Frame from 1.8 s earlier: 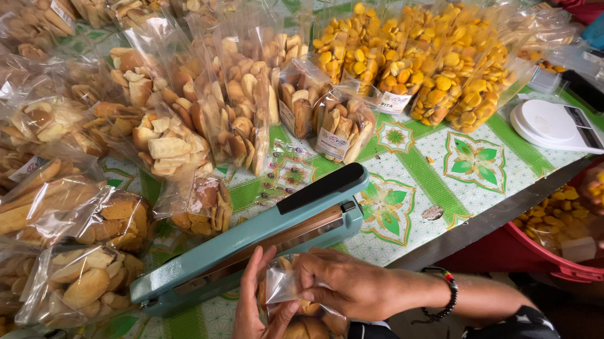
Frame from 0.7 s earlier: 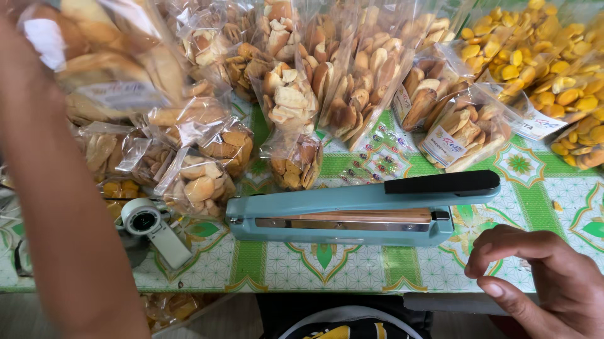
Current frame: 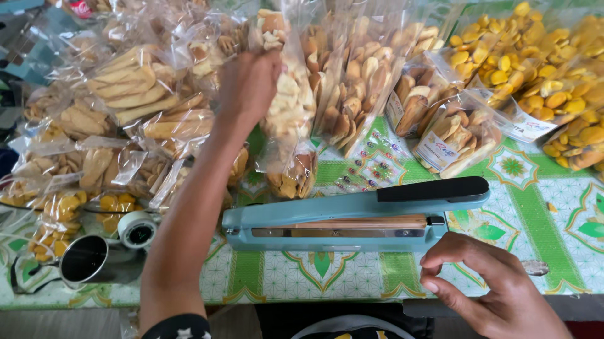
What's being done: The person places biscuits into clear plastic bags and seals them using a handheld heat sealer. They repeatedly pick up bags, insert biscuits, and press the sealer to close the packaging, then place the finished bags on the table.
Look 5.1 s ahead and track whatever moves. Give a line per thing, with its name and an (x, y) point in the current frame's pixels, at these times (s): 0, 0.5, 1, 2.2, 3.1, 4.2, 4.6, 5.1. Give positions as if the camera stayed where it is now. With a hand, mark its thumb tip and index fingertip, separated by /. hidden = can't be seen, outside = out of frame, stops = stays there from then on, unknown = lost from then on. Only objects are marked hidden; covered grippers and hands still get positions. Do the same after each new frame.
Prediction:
clear bag of pale toasted bread chunks: (288, 102) (309, 176) (356, 276) (341, 251) (346, 257) (353, 273) stops
left hand: (282, 60)/(279, 60) (225, 48)/(221, 70) (308, 222)/(322, 223) (352, 286)/(311, 215) (342, 267)/(329, 258) (342, 258)/(348, 253) (343, 263)/(350, 255) (344, 266)/(334, 270)
right hand: (424, 283)/(427, 265) (349, 266)/(351, 230) (352, 240)/(346, 215) (345, 258)/(350, 214) (349, 280)/(366, 235) (372, 275)/(372, 264) (386, 243)/(397, 235) (373, 257)/(371, 263)

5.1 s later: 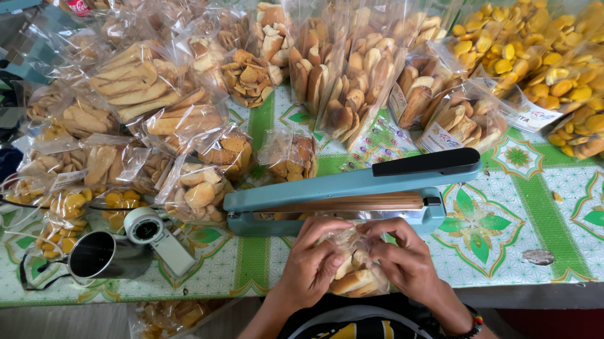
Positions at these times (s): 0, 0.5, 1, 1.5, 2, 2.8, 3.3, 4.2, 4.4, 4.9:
clear bag of pale toasted bread chunks: (356, 264) (356, 265) (355, 262) (357, 257) (362, 253) stops
left hand: (345, 256)/(336, 261) (347, 254)/(349, 249) (345, 243)/(350, 243) (345, 231)/(349, 234) (346, 239)/(356, 238) (348, 232)/(356, 232) (356, 247)/(362, 240) (358, 243)/(358, 237) (357, 240)/(358, 236) (353, 239)/(358, 233)
right hand: (375, 249)/(373, 254) (377, 253)/(368, 250) (370, 260)/(377, 257) (374, 228)/(364, 228) (384, 235)/(377, 236) (381, 232)/(372, 232) (382, 248)/(374, 238) (373, 245)/(367, 234) (372, 244)/(368, 234) (383, 238)/(407, 222)

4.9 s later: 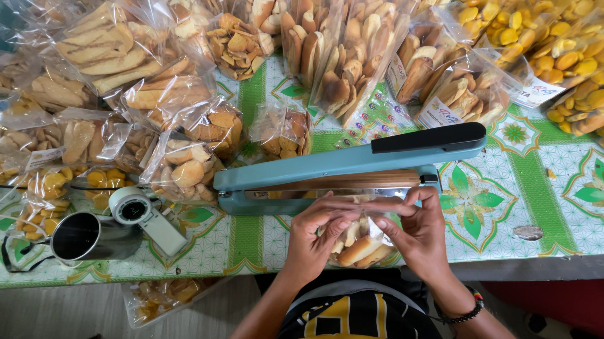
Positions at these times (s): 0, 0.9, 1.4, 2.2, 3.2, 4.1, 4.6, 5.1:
clear bag of pale toasted bread chunks: (360, 238) (358, 243) (356, 244) (359, 277) (351, 240) stops
left hand: (351, 221)/(356, 214) (363, 229)/(350, 204) (357, 230)/(345, 221) (349, 227)/(335, 206) (310, 203)/(348, 203) (310, 205)/(345, 205) (309, 204)/(347, 204) (309, 204)/(350, 202)
right hand: (381, 219)/(406, 204) (368, 228)/(401, 210) (364, 236)/(366, 230) (368, 231)/(362, 224) (348, 180)/(344, 176) (430, 71)/(404, 85) (361, 147)/(369, 152) (358, 153)/(367, 166)

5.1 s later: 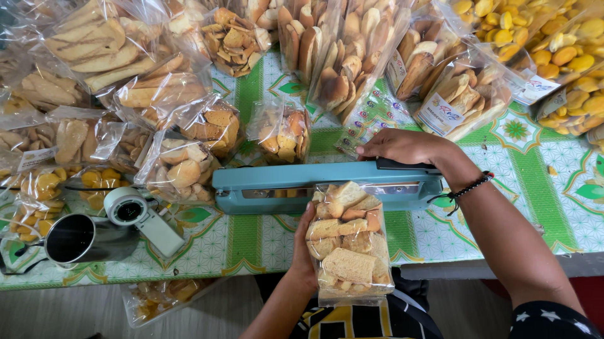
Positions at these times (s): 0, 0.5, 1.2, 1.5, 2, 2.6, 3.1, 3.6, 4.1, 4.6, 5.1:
clear bag of pale toasted bread chunks: (350, 242) (349, 241) (348, 242) (348, 241) (348, 242) (347, 243) (347, 242) (349, 243) (356, 270) (348, 248) (298, 238)
left hand: (308, 204)/(350, 201) (308, 204)/(347, 202) (308, 205)/(344, 203) (308, 204)/(345, 204) (308, 204)/(346, 202) (308, 204)/(347, 202) (307, 204)/(344, 202) (308, 205)/(346, 204) (322, 256)/(352, 216) (349, 252)/(338, 216) (256, 228)/(256, 218)
right hand: (358, 151)/(367, 164) (357, 152)/(362, 161) (358, 152)/(358, 156) (358, 151)/(359, 156) (356, 150)/(356, 154) (357, 151)/(356, 154) (356, 151)/(355, 154) (358, 145)/(356, 144) (372, 222)/(360, 197) (362, 242)/(359, 232) (403, 223)/(403, 216)

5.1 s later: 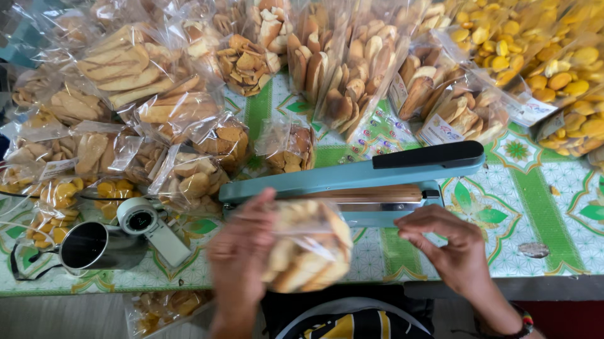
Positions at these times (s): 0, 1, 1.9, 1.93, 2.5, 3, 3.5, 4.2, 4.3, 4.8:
clear bag of pale toasted bread chunks: (304, 247) (268, 97) stops
clear bag of biscocho with label: (351, 87) (377, 71) (361, 278) (360, 275) (361, 258) (363, 261) (361, 262) (362, 268) (359, 269) (360, 262)
left hand: (266, 235)/(267, 226) (385, 89)/(376, 76) (327, 167)/(329, 159) (327, 182)/(330, 175) (326, 215)/(344, 200) (331, 222)/(349, 207) (330, 217)/(339, 214) (354, 267)/(349, 252) (348, 299)/(337, 262) (346, 252)/(349, 243)
right hand: (403, 238)/(404, 231) (361, 258)/(367, 256) (376, 308)/(359, 255) (374, 307)/(358, 254) (373, 309)/(400, 214) (381, 304)/(400, 242) (372, 312)/(389, 249) (387, 301)/(385, 257) (386, 298)/(385, 256) (389, 287)/(378, 260)

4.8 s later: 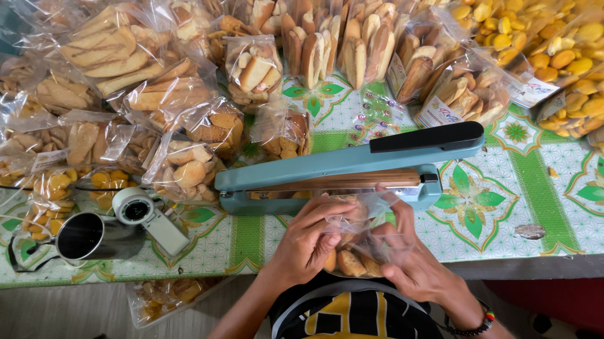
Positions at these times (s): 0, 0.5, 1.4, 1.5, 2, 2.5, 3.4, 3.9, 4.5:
clear bag of biscocho with label: (359, 245) (362, 243) (359, 245) (359, 243) (362, 250) (364, 242) (363, 247) (371, 281) (375, 242)
left hand: (344, 235)/(347, 226) (344, 224)/(347, 219) (343, 236)/(336, 232) (342, 226)/(345, 220) (347, 219)/(356, 221) (359, 231)/(359, 223) (356, 236)/(340, 221) (318, 238)/(344, 203) (325, 222)/(360, 223)
right hand: (388, 269)/(377, 243) (384, 239)/(378, 229) (382, 239)/(377, 227) (381, 236)/(378, 225) (379, 231)/(377, 220) (378, 230)/(410, 218) (370, 243)/(379, 221) (381, 229)/(381, 223) (368, 185)/(368, 177)

